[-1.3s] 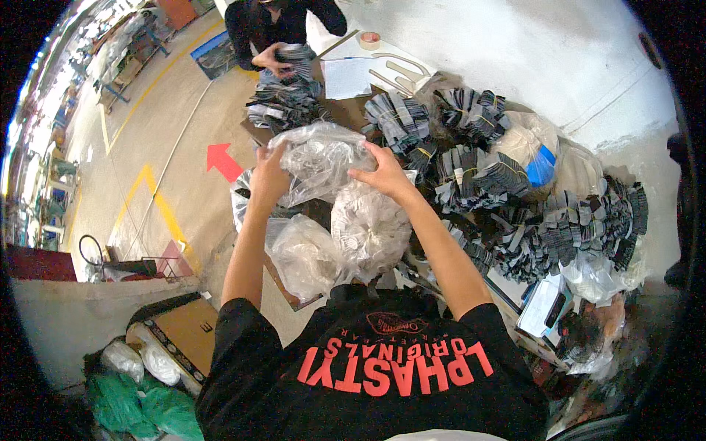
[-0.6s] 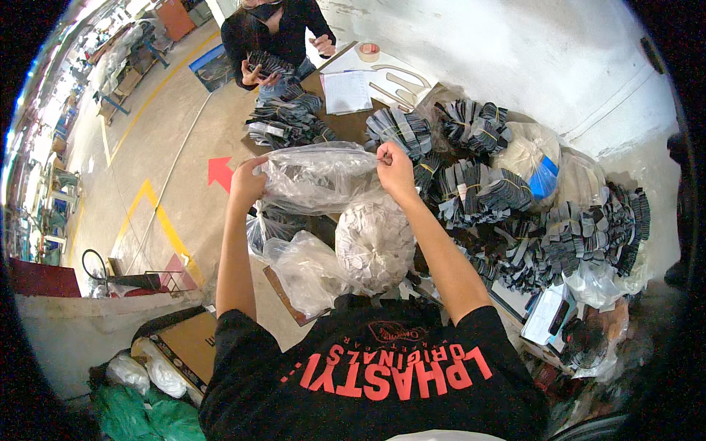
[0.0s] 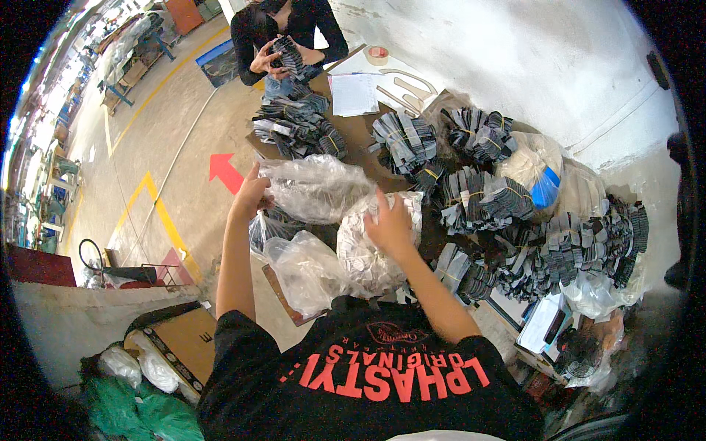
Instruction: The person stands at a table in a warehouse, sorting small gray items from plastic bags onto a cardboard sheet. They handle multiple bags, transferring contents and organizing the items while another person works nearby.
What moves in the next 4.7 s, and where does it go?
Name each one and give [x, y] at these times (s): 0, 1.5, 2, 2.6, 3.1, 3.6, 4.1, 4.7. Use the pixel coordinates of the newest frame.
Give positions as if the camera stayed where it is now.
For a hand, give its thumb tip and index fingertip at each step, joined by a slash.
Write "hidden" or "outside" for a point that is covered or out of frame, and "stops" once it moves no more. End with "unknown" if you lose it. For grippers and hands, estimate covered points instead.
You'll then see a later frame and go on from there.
clear plastic bag: [316, 187] [309, 201] [302, 201] [298, 169] [308, 106] [350, 78] stops
small bundle of gray pieces: hidden hidden hidden hidden [324, 173] [324, 173] [324, 177] [311, 129]
left hand: [267, 183]/[254, 163] [269, 212]/[265, 185] [258, 182]/[256, 171] [249, 187]/[250, 162] [262, 151]/[265, 129] [297, 170]/[294, 156] [320, 188]/[315, 170] [315, 132]/[319, 138]
right hand: [368, 217]/[381, 189] [363, 237]/[373, 206] stops

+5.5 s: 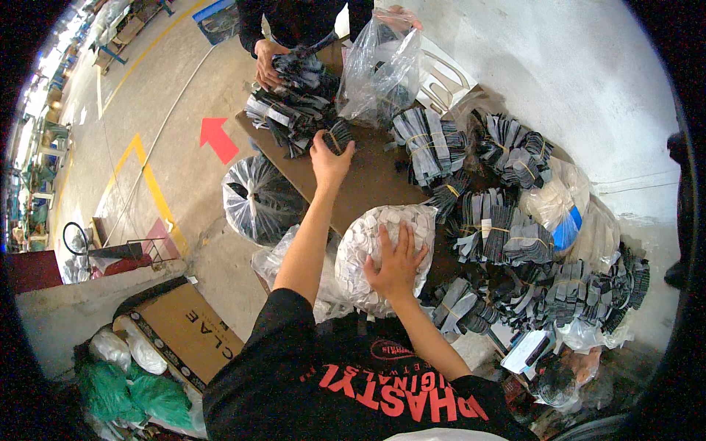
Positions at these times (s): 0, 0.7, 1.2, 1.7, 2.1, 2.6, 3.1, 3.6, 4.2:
small bundle of gray pieces: [335, 135] [341, 125] [388, 79] hidden hidden hidden hidden hidden hidden
small dark gray banded bundle: [336, 139] [341, 131] [391, 83] hidden hidden hidden hidden hidden hidden
gray strip bundle with white label: [281, 117] [281, 117] [281, 117] [281, 117] [293, 110] [295, 105] [287, 111] [278, 100] [267, 88]
left hand: [352, 142]/[317, 128] [315, 130]/[340, 119] [390, 70]/[390, 70] [311, 139]/[298, 142] [318, 109]/[283, 142] [305, 122]/[267, 139] [276, 126]/[278, 129] [262, 126]/[275, 117] [242, 119]/[266, 106]

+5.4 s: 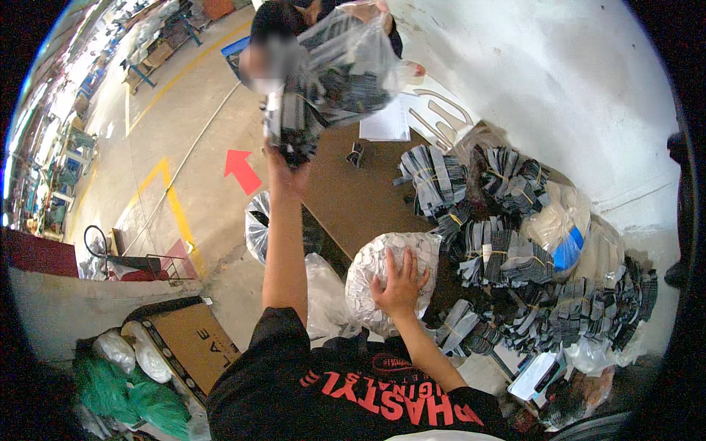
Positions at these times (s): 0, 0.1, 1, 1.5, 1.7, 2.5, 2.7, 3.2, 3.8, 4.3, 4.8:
gray strip bundle with white label: [289, 116] [278, 104] [272, 90] [282, 129] [295, 123] hidden hidden hidden hidden hidden hidden
small bundle of gray strips: [452, 222] [452, 222] [452, 222] [452, 222] [452, 222] [452, 222] [455, 217] [472, 223] [438, 235] [390, 178] [366, 159]
left hand: [259, 134]/[282, 122] [251, 121]/[274, 106] [247, 88]/[270, 85] [263, 111]/[284, 118] [281, 108]/[301, 114] [267, 182]/[259, 163] [304, 248]/[308, 236] [338, 246]/[344, 239] [394, 207]/[388, 187] [378, 231]/[350, 220] [380, 234]/[348, 220]
right hand: [376, 278]/[390, 250] [376, 277]/[390, 250] [375, 280]/[389, 251] [374, 280]/[389, 251] [374, 280]/[390, 251] [400, 249]/[422, 232] [431, 225]/[460, 218] [474, 233]/[485, 220] [447, 231]/[448, 212] [397, 170]/[396, 169] [370, 156]/[374, 156]

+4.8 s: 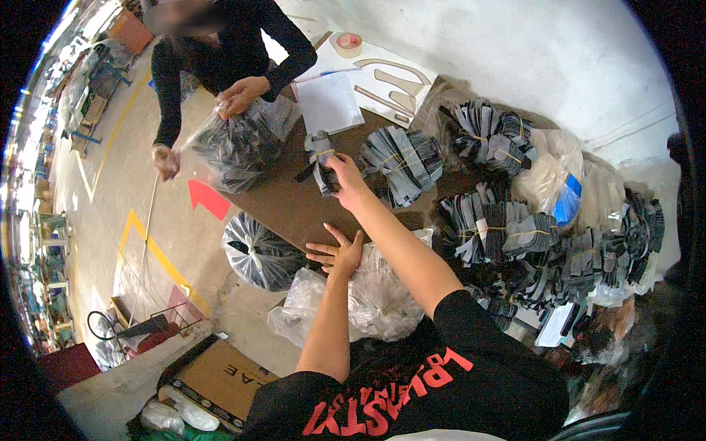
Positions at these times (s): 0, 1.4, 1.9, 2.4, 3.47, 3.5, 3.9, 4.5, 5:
small bundle of gray strips: [321, 161] [303, 158] stops
large bundle of gray strips: [400, 163] [400, 163] [400, 163] [400, 163] [400, 163] [400, 163] [390, 168] [371, 182] [355, 149]
right hand: [324, 158]/[329, 153] [343, 215]/[345, 211] [344, 215]/[346, 211] [307, 192]/[308, 166] [428, 157]/[451, 164] [428, 155]/[450, 168] [400, 178]/[425, 164] [406, 185]/[413, 175] [383, 173]/[379, 171]

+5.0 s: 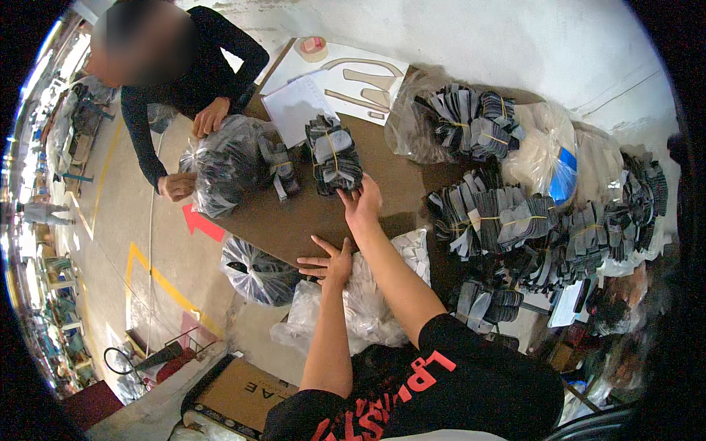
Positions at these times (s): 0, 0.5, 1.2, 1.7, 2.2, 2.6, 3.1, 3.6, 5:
bag of small white pieces: [381, 289] [381, 289] [381, 289] [381, 289] [384, 288] [389, 263] [382, 259] stops
crumpled translucent plastic bag: [298, 318] [298, 318] [298, 318] [298, 318] [298, 318] [298, 318] [335, 318] [331, 322] [289, 272]
large bundle of gray strips: [333, 155] [335, 155] [363, 150] stops
left hand: [350, 238]/[312, 236] [350, 238]/[310, 237] [354, 236]/[310, 234] [323, 275]/[312, 262] [348, 285]/[340, 281] [364, 280]/[345, 264] [361, 326]/[322, 304] [307, 333]/[307, 329] [299, 257]/[305, 271]
right hand: [365, 176]/[362, 173] [367, 180]/[369, 172] [334, 299]/[324, 288] [394, 324]/[394, 295] [398, 283]/[419, 249] [413, 236]/[417, 215] [380, 258]/[378, 229] stops

